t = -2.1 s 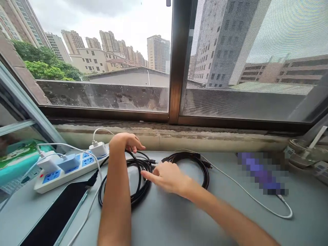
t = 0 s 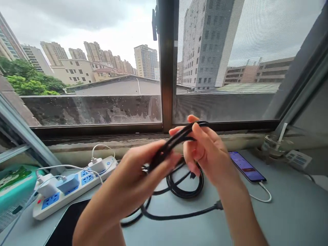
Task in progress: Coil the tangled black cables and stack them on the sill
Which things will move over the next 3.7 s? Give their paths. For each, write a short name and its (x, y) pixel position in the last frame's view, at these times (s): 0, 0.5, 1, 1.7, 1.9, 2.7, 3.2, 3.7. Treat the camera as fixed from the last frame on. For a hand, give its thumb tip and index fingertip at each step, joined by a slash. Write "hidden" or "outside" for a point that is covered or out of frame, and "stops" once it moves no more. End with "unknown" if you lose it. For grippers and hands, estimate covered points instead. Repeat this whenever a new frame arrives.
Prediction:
black HDMI cable: (177, 161) (175, 172) (145, 154) (156, 128) (162, 140) (164, 163) (173, 171) (174, 148)
left hand: (179, 158)/(173, 169) (166, 125)/(162, 139) (170, 129)/(158, 118) (57, 127)/(88, 118) (119, 119)/(134, 128) (176, 139)/(173, 180) (177, 162)/(174, 126) (157, 130)/(147, 149)
right hand: (194, 124)/(180, 120) (187, 147)/(184, 130) (168, 190)/(163, 149) (323, 118)/(295, 108) (239, 126)/(218, 108) (179, 161)/(171, 139) (181, 153)/(174, 128) (182, 143)/(188, 115)

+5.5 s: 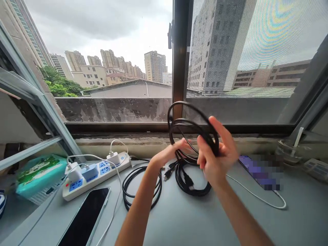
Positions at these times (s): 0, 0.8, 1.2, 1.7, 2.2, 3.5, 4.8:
black HDMI cable: (192, 133) (169, 142) (174, 139) (172, 137) (170, 139) (159, 150) (188, 160)
left hand: (183, 135)/(185, 138) (168, 130)/(163, 141) (173, 124)/(164, 138) (171, 119)/(154, 140) (158, 116)/(144, 140) (177, 133)/(158, 145) (186, 140)/(185, 151)
right hand: (197, 139)/(205, 121) (181, 134)/(180, 124) (190, 129)/(192, 125) (188, 130)/(188, 130) (180, 142)/(178, 149) (182, 142)/(180, 143) (194, 145)/(184, 141)

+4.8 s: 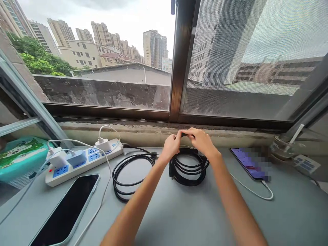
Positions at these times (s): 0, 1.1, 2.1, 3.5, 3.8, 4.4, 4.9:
black HDMI cable: (188, 157) (189, 164) (179, 169) stops
black HDMI cable: (133, 176) hidden (137, 163) hidden hidden (193, 119) (172, 120)
right hand: (190, 136)/(180, 132) (184, 154)/(183, 147) (180, 155)/(180, 149) (160, 138)/(143, 153) (179, 127)/(148, 144) (238, 110)/(232, 101) (222, 118)/(215, 114)

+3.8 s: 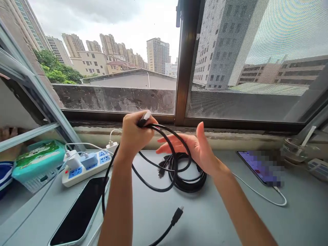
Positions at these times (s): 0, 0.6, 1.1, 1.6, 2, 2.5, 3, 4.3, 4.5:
black HDMI cable: (156, 156) (204, 122) (186, 122) (174, 150) (176, 153) (182, 144) (183, 147) (168, 142) (163, 135)
left hand: (150, 129)/(145, 130) (175, 124)/(169, 126) (166, 110)/(162, 119) (183, 133)/(174, 134) (183, 131)/(179, 115) (182, 137)/(184, 122) (182, 127)/(183, 118) (95, 97)/(97, 104) (92, 94)/(96, 101)
right hand: (188, 129)/(158, 145) (244, 112)/(238, 104) (229, 120)/(222, 116) (189, 151)/(178, 126) (182, 155)/(185, 130) (197, 126)/(196, 120) (203, 124)/(190, 138) (224, 112)/(220, 108) (235, 110)/(231, 105)

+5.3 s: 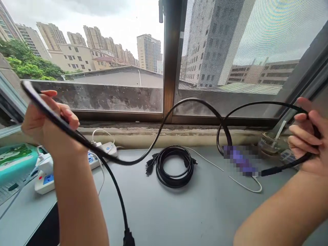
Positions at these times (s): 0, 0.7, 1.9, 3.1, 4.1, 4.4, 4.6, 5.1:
black HDMI cable: (164, 126) (129, 152) (192, 121) (213, 134) (202, 117) (179, 119) (176, 128) (173, 133)
left hand: (43, 99)/(66, 107) (100, 94)/(106, 97) (167, 117)/(164, 106) (182, 127)/(178, 142) (177, 119)/(186, 128) (157, 110)/(162, 119) (164, 116)/(167, 121) (145, 107)/(156, 134)
right hand: (300, 114)/(299, 103) (157, 145)/(155, 145) (205, 125)/(197, 122) (228, 110)/(236, 98) (225, 117)/(224, 107) (192, 119)/(195, 110) (184, 123)/(193, 106) (189, 122)/(188, 111)

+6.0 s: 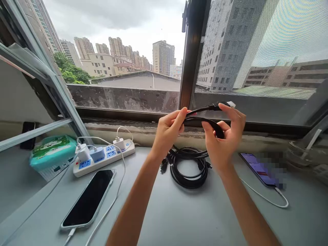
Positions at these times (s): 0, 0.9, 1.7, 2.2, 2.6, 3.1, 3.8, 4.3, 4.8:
black HDMI cable: (196, 130) (178, 133) (192, 142) (185, 142) (193, 150) (206, 137) (193, 151) (190, 165) (190, 165)
left hand: (189, 109)/(195, 116) (176, 107)/(157, 130) (178, 104)/(168, 129) (167, 101)/(167, 133) (177, 107)/(172, 136) (189, 118)/(182, 137) (184, 137)/(177, 147) unknown
right hand: (204, 121)/(216, 107) (190, 123)/(193, 116) (201, 124)/(200, 147) (203, 137)/(196, 112) (196, 133)/(188, 126) (225, 111)/(228, 104) (204, 135)/(200, 126) (197, 152)/(190, 149) (198, 151)/(191, 148)

